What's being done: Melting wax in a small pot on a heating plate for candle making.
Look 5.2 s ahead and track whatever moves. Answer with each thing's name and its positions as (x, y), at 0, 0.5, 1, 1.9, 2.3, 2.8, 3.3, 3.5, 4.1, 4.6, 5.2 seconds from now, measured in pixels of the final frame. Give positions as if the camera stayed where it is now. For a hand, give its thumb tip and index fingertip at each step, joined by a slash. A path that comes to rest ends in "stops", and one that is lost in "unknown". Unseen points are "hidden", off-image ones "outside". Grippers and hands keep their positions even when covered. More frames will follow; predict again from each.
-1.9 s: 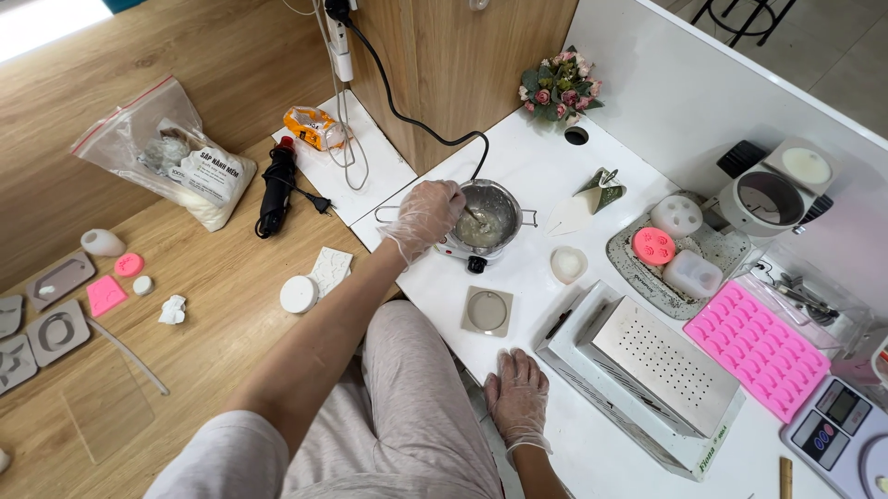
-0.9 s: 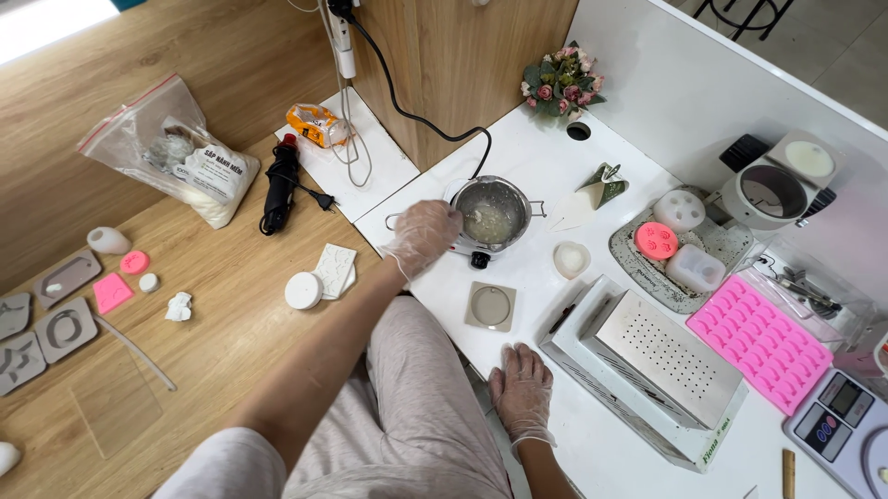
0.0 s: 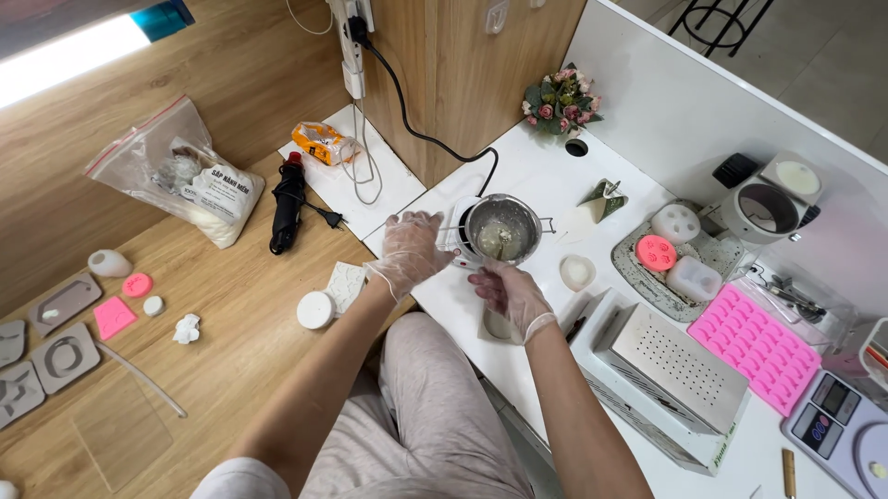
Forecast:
thin gold stirring spoon: (499, 254) (527, 243) (536, 247) (537, 242) (527, 245) (534, 244) (523, 246) (532, 235) (533, 233) (529, 239) (521, 242)
left hand: (451, 256)/(442, 217) (437, 251)/(430, 219) (352, 355)/(333, 360) (360, 363)/(316, 343) stops
right hand: (486, 263)/(482, 273) (537, 252)/(534, 269) (552, 245)/(552, 259) (537, 237)/(550, 258) (537, 242)/(541, 252) (537, 238)/(545, 255) (533, 238)/(540, 254) (541, 234)/(541, 250) (544, 232)/(545, 242) (536, 236)/(542, 247) (530, 241)/(535, 249)

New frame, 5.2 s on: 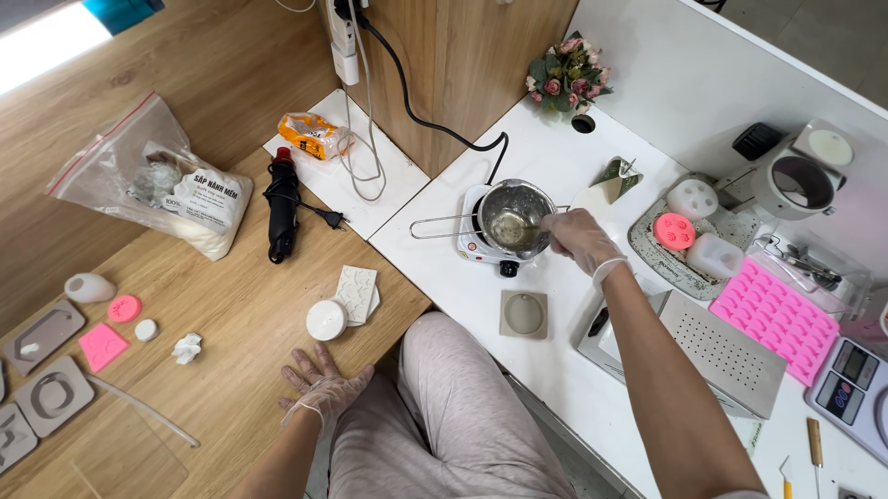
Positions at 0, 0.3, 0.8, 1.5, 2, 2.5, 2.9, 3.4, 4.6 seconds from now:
small steel melting pot with wire handle: (518, 216) (518, 216) (518, 216) (518, 216) (518, 216) (518, 216) (518, 216) (518, 216) (538, 239)
thin gold stirring spoon: (536, 229) (537, 227) (549, 220) (544, 225) (531, 230) (530, 232) (530, 231) (550, 236) (583, 248)
left hand: (369, 363)/(319, 346) (368, 364)/(319, 347) (369, 363)/(319, 346) (370, 364)/(319, 347) (369, 365)/(318, 347) (369, 364)/(319, 347) (369, 364)/(319, 347) (360, 393)/(349, 375) (500, 290)/(495, 295)
right hand: (544, 227)/(551, 235) (548, 227)/(552, 236) (568, 225)/(560, 222) (560, 226)/(550, 232) (548, 234)/(534, 231) (549, 235)/(536, 240) (545, 240)/(534, 237) (573, 242)/(564, 239) (613, 265)/(602, 253)

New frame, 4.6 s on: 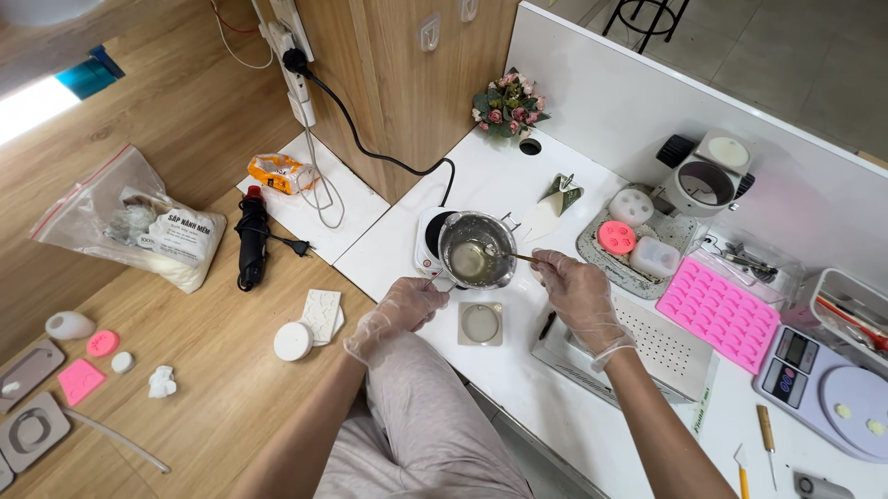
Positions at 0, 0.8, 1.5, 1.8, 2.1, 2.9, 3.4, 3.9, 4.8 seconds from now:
small steel melting pot with wire handle: (477, 251) (543, 293) (549, 297) (548, 295) (545, 293) (550, 310) (553, 316) (553, 312) (550, 305)
thin gold stirring spoon: (518, 256) (591, 298) (584, 336) (594, 297) (585, 333) (590, 272) (588, 270) (594, 272) (608, 297)
left hand: (446, 299)/(442, 305) (501, 351)/(491, 360) (508, 357)/(494, 367) (511, 357)/(494, 366) (507, 357)/(493, 367) (502, 367)/(492, 376) (504, 369)/(494, 379) (507, 371)/(495, 381) (503, 364)/(492, 372)
right hand: (545, 271)/(535, 260) (638, 329)/(619, 311) (622, 365)/(604, 347) (633, 329)/(620, 317) (625, 358)/(610, 341) (641, 281)/(626, 271) (636, 282)/(618, 271) (646, 284)/(626, 272) (655, 300)/(644, 290)

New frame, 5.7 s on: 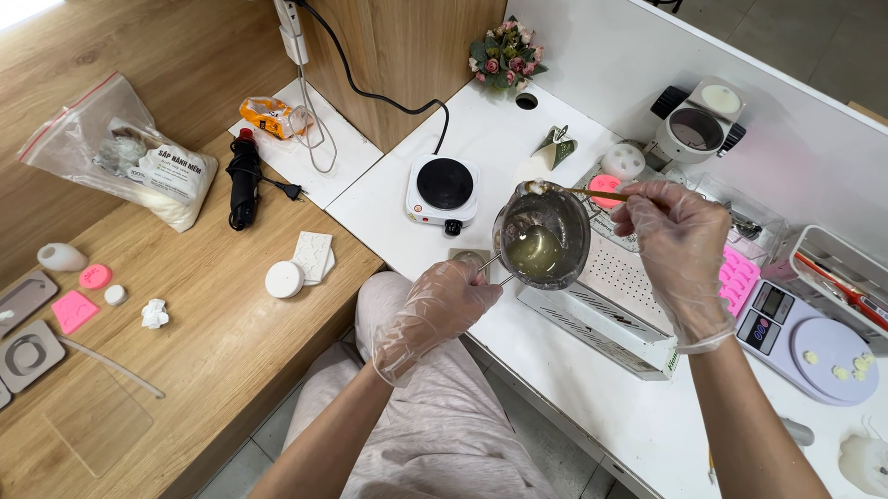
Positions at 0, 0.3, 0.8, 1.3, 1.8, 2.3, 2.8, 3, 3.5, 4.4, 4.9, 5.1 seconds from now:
thin gold stirring spoon: (588, 193) (590, 193) (593, 189) (581, 240) (598, 202) (594, 190) (596, 190) (598, 187) (596, 189) (592, 246) (594, 231) (598, 198)
right hand: (632, 201)/(625, 191) (634, 202)/(628, 190) (637, 202)/(629, 189) (622, 242)/(608, 232) (656, 203)/(646, 199) (640, 196)/(632, 189) (644, 201)/(636, 189) (645, 199)/(637, 188) (644, 202)/(634, 191) (632, 247)/(620, 236) (635, 239)/(623, 225) (643, 215)/(638, 201)

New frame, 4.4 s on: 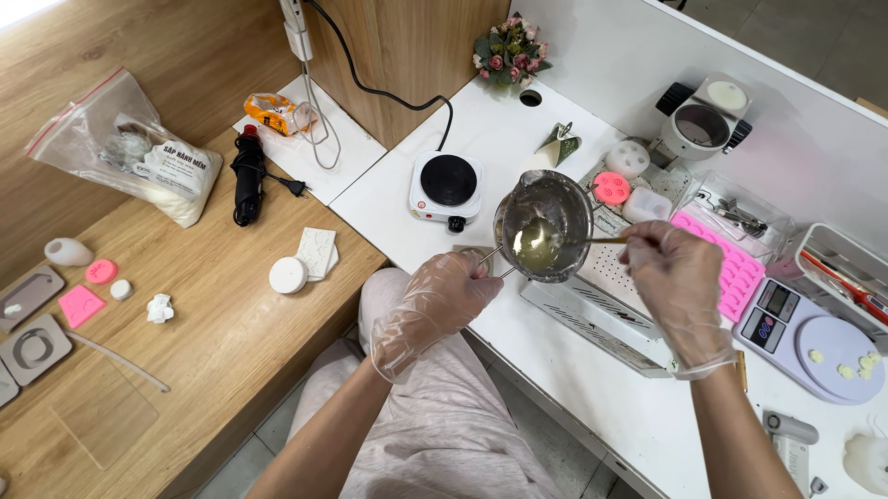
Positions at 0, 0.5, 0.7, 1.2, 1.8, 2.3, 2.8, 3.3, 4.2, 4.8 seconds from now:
thin gold stirring spoon: (594, 241) (597, 226) (600, 193) (595, 192) (594, 194) (600, 193) (597, 194) (596, 194) (583, 254) (592, 234)
right hand: (634, 243)/(622, 231) (637, 234)/(625, 220) (646, 210)/(641, 196) (638, 210)/(633, 194) (638, 208)/(633, 195) (644, 212)/(639, 196) (635, 215)/(630, 202) (638, 214)/(633, 200) (622, 259)/(611, 244) (632, 231)/(618, 223)

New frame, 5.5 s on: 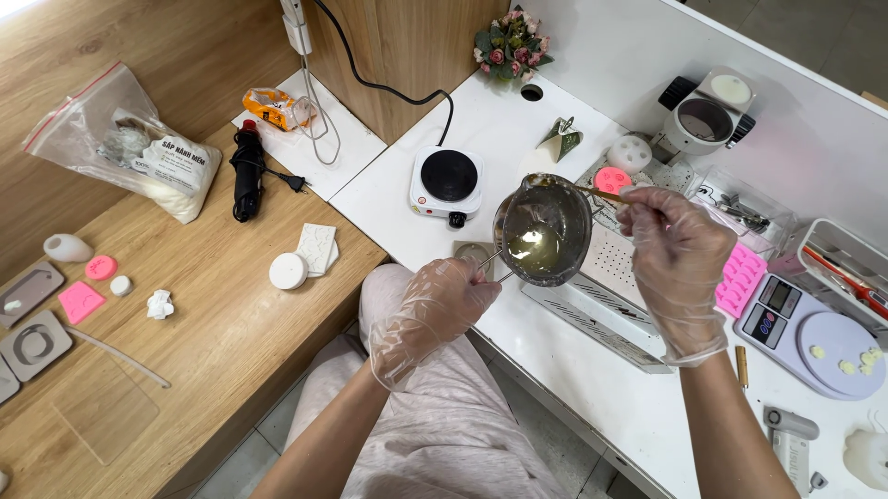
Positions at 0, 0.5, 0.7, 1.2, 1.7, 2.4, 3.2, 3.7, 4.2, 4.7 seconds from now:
small steel melting pot with wire handle: (542, 230) (543, 230) (544, 229) (546, 229) (548, 227) (543, 226) (452, 173) (442, 166) (445, 166) (452, 165)
thin gold stirring spoon: (590, 191) (592, 191) (595, 190) (611, 193) (603, 198) (590, 234) (477, 186) (472, 172) (473, 163) (475, 181)
left hand: (491, 290)/(477, 299) (492, 289)/(478, 297) (492, 290)/(478, 296) (493, 290)/(479, 296) (494, 288)/(478, 298) (489, 287)/(477, 295) (419, 209)/(409, 216) (412, 196)/(402, 207) (411, 201)/(402, 206) (355, 235)/(358, 242)
right hand: (640, 204)/(632, 193) (636, 207)/(632, 194) (638, 206)/(632, 195) (651, 206)/(648, 196) (645, 209)/(643, 197) (627, 239)/(614, 228) (492, 187)/(487, 181) (483, 180)/(476, 172) (487, 174)/(480, 167) (494, 177)/(486, 176)

